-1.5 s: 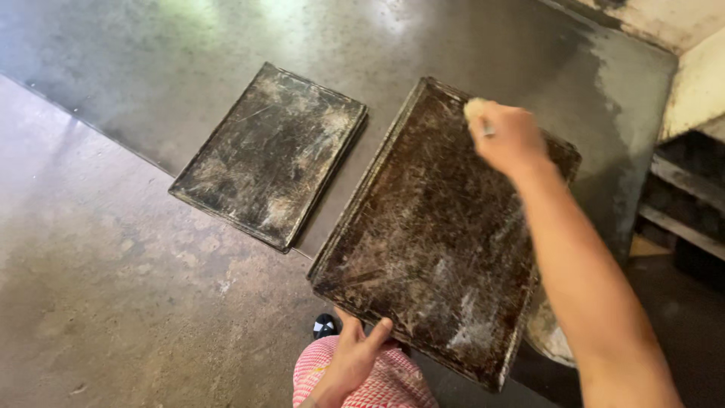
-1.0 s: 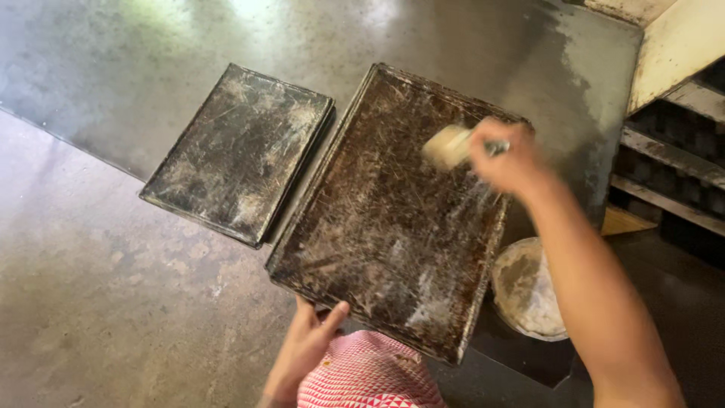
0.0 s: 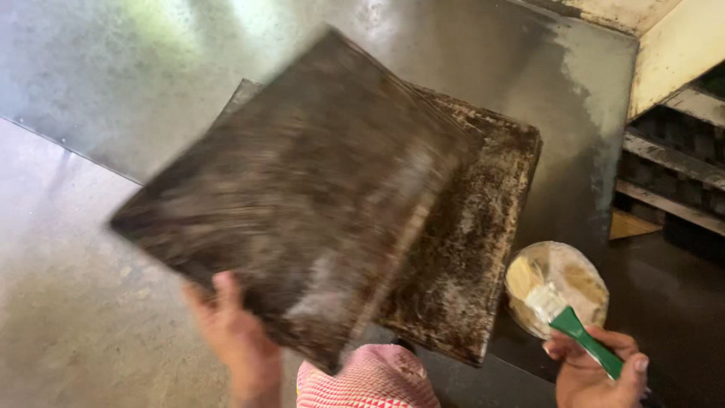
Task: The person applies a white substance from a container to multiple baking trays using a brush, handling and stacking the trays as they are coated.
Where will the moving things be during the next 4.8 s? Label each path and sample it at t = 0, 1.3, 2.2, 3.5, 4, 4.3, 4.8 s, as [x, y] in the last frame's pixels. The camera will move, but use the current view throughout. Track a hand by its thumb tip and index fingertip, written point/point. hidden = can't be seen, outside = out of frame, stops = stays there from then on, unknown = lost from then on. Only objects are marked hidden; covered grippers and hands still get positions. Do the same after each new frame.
green-handled brush: [569, 323] [566, 306] [506, 243] [367, 279] [323, 299] [497, 128] [498, 296]
worn dark baking tray: [304, 198] [251, 157] stops
worn dark baking tray: [470, 238] [470, 238] [478, 213] [406, 200] [414, 201] [412, 212] [444, 216]
left hand: [221, 275]/[199, 262] [251, 283]/[259, 279] [360, 311]/[321, 281] [352, 317]/[330, 294] [356, 326]/[338, 310] [352, 318]/[316, 310] [335, 316]/[345, 327]
right hand: [639, 355]/[589, 342] [583, 299]/[572, 303] [515, 277]/[522, 274] [378, 269]/[384, 264] [345, 312]/[332, 303] [484, 140]/[481, 139] [519, 312]/[505, 310]

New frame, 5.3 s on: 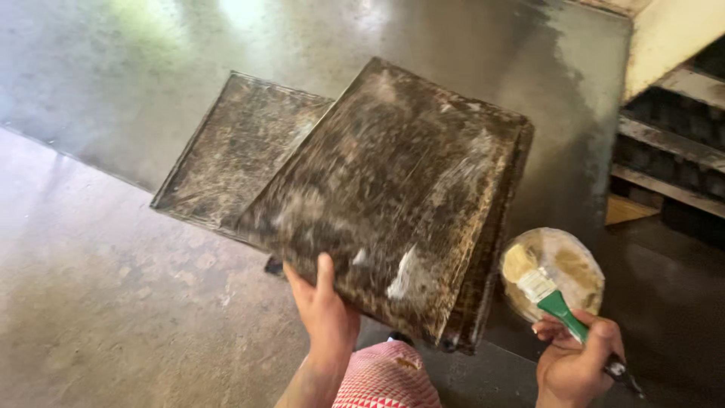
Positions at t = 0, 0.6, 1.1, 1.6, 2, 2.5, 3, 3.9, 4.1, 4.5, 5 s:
green-handled brush: [557, 308] [536, 310] [565, 352] [543, 283] [577, 273] [492, 274] [465, 217] [430, 121] [340, 223] [388, 102] [430, 171]
worn dark baking tray: [385, 204] [197, 172] [221, 151] [238, 158] stops
worn dark baking tray: hidden [388, 195] [388, 195] [388, 195] [393, 200] [420, 209] [412, 212] [385, 213] [387, 206] [401, 223] [395, 212]
left hand: [319, 259]/[293, 238] [149, 233]/[130, 230] [171, 208]/[148, 227] [281, 304]/[252, 287] [335, 325]/[295, 292] [368, 319]/[335, 290] [368, 317]/[331, 289] [358, 317]/[336, 291] [359, 319]/[342, 292] [365, 323]/[345, 297] [359, 321]/[337, 297]
right hand: [603, 326]/[570, 320] [578, 332]/[552, 327] [595, 369]/[580, 361] [545, 275]/[547, 276] [578, 265]/[570, 262] [499, 313]/[502, 305] [473, 235]/[474, 231] [416, 144]/[413, 146] [345, 240]/[351, 239] [378, 116]/[378, 119] [430, 186]/[428, 183]

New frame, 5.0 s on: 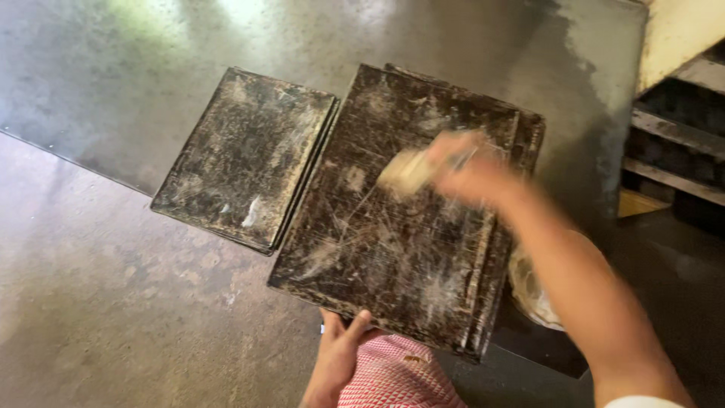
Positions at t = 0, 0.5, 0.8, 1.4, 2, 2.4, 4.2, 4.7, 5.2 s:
green-handled brush: [433, 165] [443, 306] [574, 305] [508, 314] [554, 289] [564, 275] [391, 273] [348, 307] [346, 207]
worn dark baking tray: [399, 206] [389, 218] [325, 229] [232, 162] [245, 152] stops
worn dark baking tray: [524, 147] [524, 147] [524, 147] [524, 147] [524, 147] [453, 196] [419, 206] [421, 204] [430, 214]
left hand: [363, 314]/[342, 290] [350, 324]/[360, 338] [243, 304]/[216, 314] [204, 223]/[180, 220] [247, 284]/[252, 268] [353, 301]/[315, 273] [357, 303]/[322, 277] [360, 307]/[329, 281] [366, 310]/[335, 284]
right hand: [433, 181]/[432, 178] [458, 328]/[457, 323] [630, 329]/[591, 314] [544, 331]/[525, 321] [567, 288]/[562, 287] [575, 268]/[570, 268] [408, 285]/[406, 281] [353, 306]/[353, 301] [353, 223]/[355, 215]

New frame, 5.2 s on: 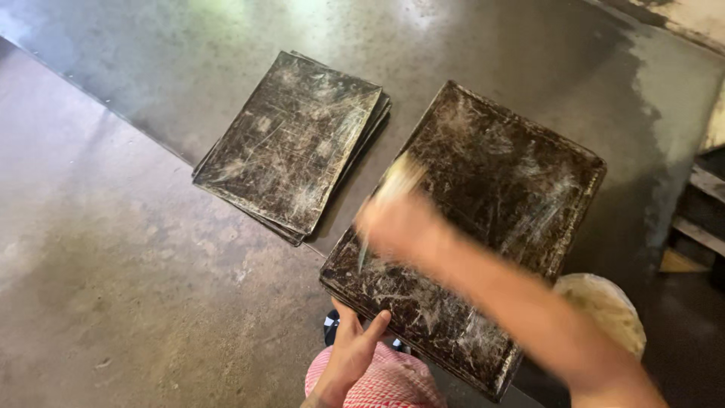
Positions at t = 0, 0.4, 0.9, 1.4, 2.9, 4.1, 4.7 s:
green-handled brush: [383, 210] [508, 308] [518, 346] [497, 339] [625, 391] [528, 334] [463, 369]
worn dark baking tray: [467, 232] [459, 231] [451, 214] [441, 202] [291, 132] stops
worn dark baking tray: hidden hidden hidden hidden [442, 211] [460, 221] [458, 217]
left hand: [383, 316]/[355, 283] [332, 260]/[326, 242] [329, 241]/[327, 251] [325, 233]/[321, 237] [198, 181]/[189, 186] [396, 328]/[395, 339] [384, 323]/[385, 332]
right hand: [387, 227]/[391, 219] [532, 324]/[515, 319] [554, 368]/[533, 355] [528, 361]/[512, 350] outside/[627, 397] [534, 354]/[547, 356] [479, 382]/[483, 377]

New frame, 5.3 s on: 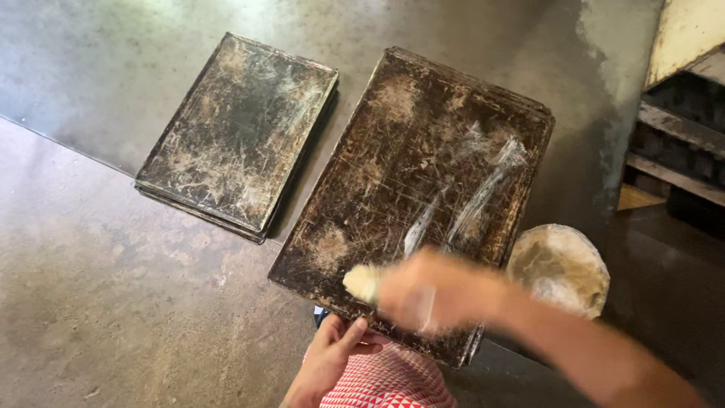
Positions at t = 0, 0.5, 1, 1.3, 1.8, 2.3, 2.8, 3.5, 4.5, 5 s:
green-handled brush: [391, 291] [333, 317] [332, 223] [466, 178] [457, 293] [557, 296] [491, 311] [600, 334] [571, 203] [563, 177]
worn dark baking tray: [417, 204] [419, 209] [425, 211] [417, 209] [415, 210] [321, 201] [205, 169] [242, 138] stops
worn dark baking tray: hidden hidden hidden hidden hidden [418, 205] [418, 205] [418, 205] [440, 209] [433, 212]
left hand: [359, 319]/[355, 329] [364, 322]/[368, 327] [368, 317]/[375, 339] [364, 316]/[372, 337] [363, 320]/[372, 348] [241, 258]/[226, 239] [163, 231]/[146, 223] [199, 232]/[197, 233] [382, 319]/[337, 284] [374, 318]/[335, 285]
right hand: [399, 289]/[402, 286] [344, 317]/[338, 312] [340, 240]/[341, 232] [470, 184]/[467, 188] [467, 312]/[461, 311] [619, 333]/[573, 317] [535, 336]/[511, 321] [624, 338]/[605, 333] [572, 226]/[574, 219] [551, 191]/[553, 199]

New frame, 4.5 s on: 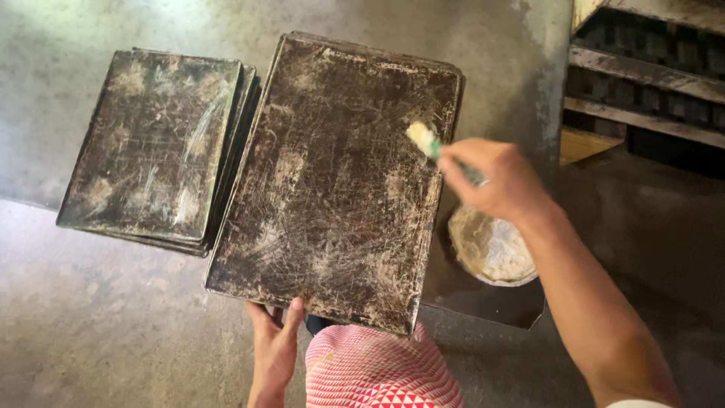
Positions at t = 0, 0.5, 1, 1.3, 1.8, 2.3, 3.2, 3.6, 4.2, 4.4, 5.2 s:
green-handled brush: [442, 154] [441, 130] [379, 145] [297, 303] [263, 262] [262, 145] [465, 248] [451, 268] [347, 312] [363, 329] [505, 253]
worn dark baking tray: [340, 184] [335, 188] [330, 192] [322, 182] [322, 187] [328, 195] [267, 205] [77, 178] [163, 152] [152, 147] [163, 146]
left hand: [299, 302]/[255, 276] [294, 303]/[257, 278] [292, 301]/[258, 275] [293, 306]/[260, 279] [298, 309]/[263, 279] [298, 306]/[266, 278] [213, 279]/[207, 262] [20, 292]/outside [113, 223]/[93, 232] [108, 222]/[82, 232] [278, 301]/[250, 276]
right hand: [446, 177]/[448, 170] [433, 146]/[438, 153] [383, 158]/[385, 165] [314, 296]/[314, 290] [278, 260]/[282, 257] [265, 174]/[267, 172] [509, 267]/[479, 260] [493, 286]/[468, 277] [377, 320]/[368, 316] [393, 336]/[384, 334] [505, 243]/[509, 244]

